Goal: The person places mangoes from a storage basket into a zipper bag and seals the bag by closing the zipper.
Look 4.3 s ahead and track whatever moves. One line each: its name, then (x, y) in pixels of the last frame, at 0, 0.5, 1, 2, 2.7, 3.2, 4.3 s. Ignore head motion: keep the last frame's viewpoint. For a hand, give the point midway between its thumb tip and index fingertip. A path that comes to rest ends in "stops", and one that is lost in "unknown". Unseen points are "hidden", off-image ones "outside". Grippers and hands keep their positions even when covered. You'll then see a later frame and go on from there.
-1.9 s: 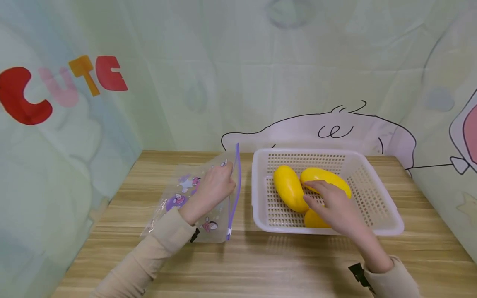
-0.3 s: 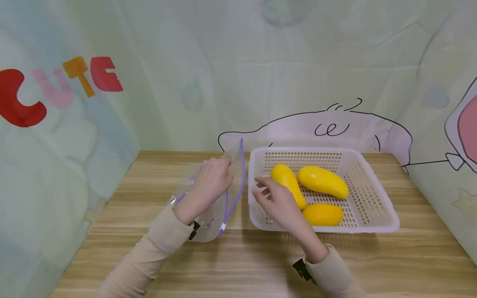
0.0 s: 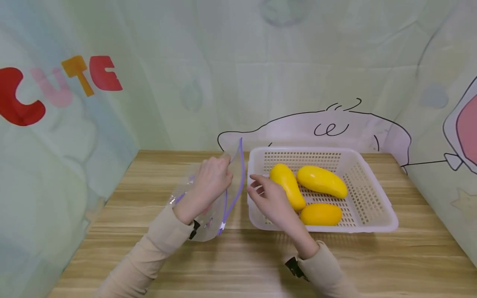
left hand: (216, 172) (217, 171) (213, 169) (197, 160) (205, 161) (209, 162) (210, 164)
right hand: (239, 181) (235, 174) (236, 177) (243, 180) (242, 180) (245, 179) (255, 184)

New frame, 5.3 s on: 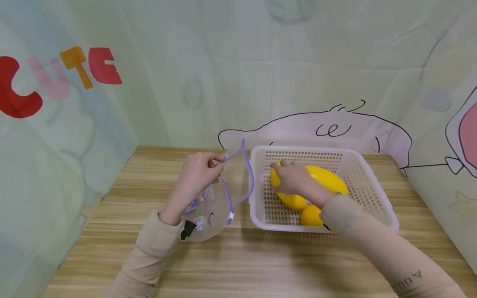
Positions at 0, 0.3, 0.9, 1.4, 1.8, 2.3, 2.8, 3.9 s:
long yellow mango: (288, 187) (287, 187) (288, 186) (288, 186) (288, 186) (289, 186) (285, 182) (267, 171)
right hand: (262, 177) (263, 178) (263, 178) (264, 179) (264, 179) (266, 178) (265, 174) (252, 157)

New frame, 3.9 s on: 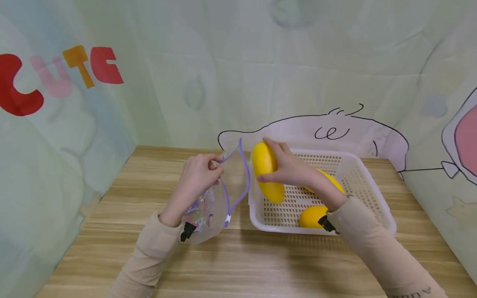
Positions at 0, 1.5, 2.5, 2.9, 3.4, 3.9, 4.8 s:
long yellow mango: (267, 172) (241, 169) (219, 191) (212, 197) stops
right hand: (252, 158) (231, 155) (231, 171) (236, 175) (246, 174) (266, 175) (294, 173)

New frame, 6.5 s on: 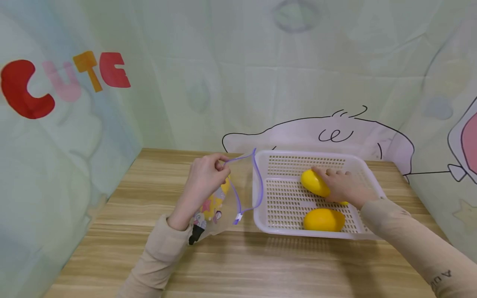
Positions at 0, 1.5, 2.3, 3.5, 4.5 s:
long yellow mango: (325, 187) (328, 184) (314, 179) (276, 182) (252, 184)
right hand: (308, 182) (310, 178) (297, 174) (266, 180) (247, 182)

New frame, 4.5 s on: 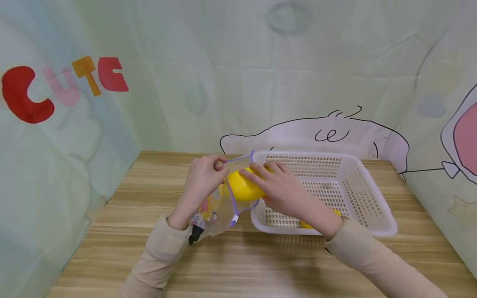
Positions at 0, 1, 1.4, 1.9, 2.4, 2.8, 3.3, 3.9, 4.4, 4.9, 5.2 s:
long yellow mango: (249, 184) (235, 195) (232, 193) stops
right hand: (245, 182) (236, 187) (240, 187) (250, 185) (263, 186) (271, 189) (282, 196) (291, 205) (298, 213) (304, 217) (305, 218)

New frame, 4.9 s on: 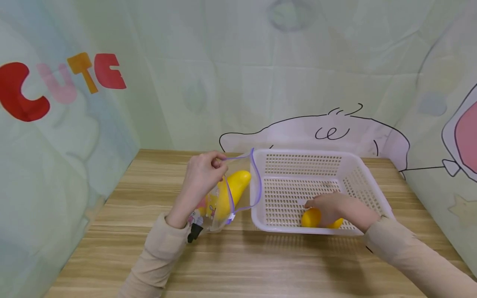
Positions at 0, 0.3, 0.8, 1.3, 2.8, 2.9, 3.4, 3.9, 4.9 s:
small orange-yellow mango: (322, 219) (322, 218) (322, 217) (322, 217) (312, 202) (310, 201) (301, 193) (295, 184) (271, 176)
right hand: (304, 216) (305, 216) (304, 216) (304, 217) (295, 202) (294, 200) (286, 193) (281, 185) (258, 176)

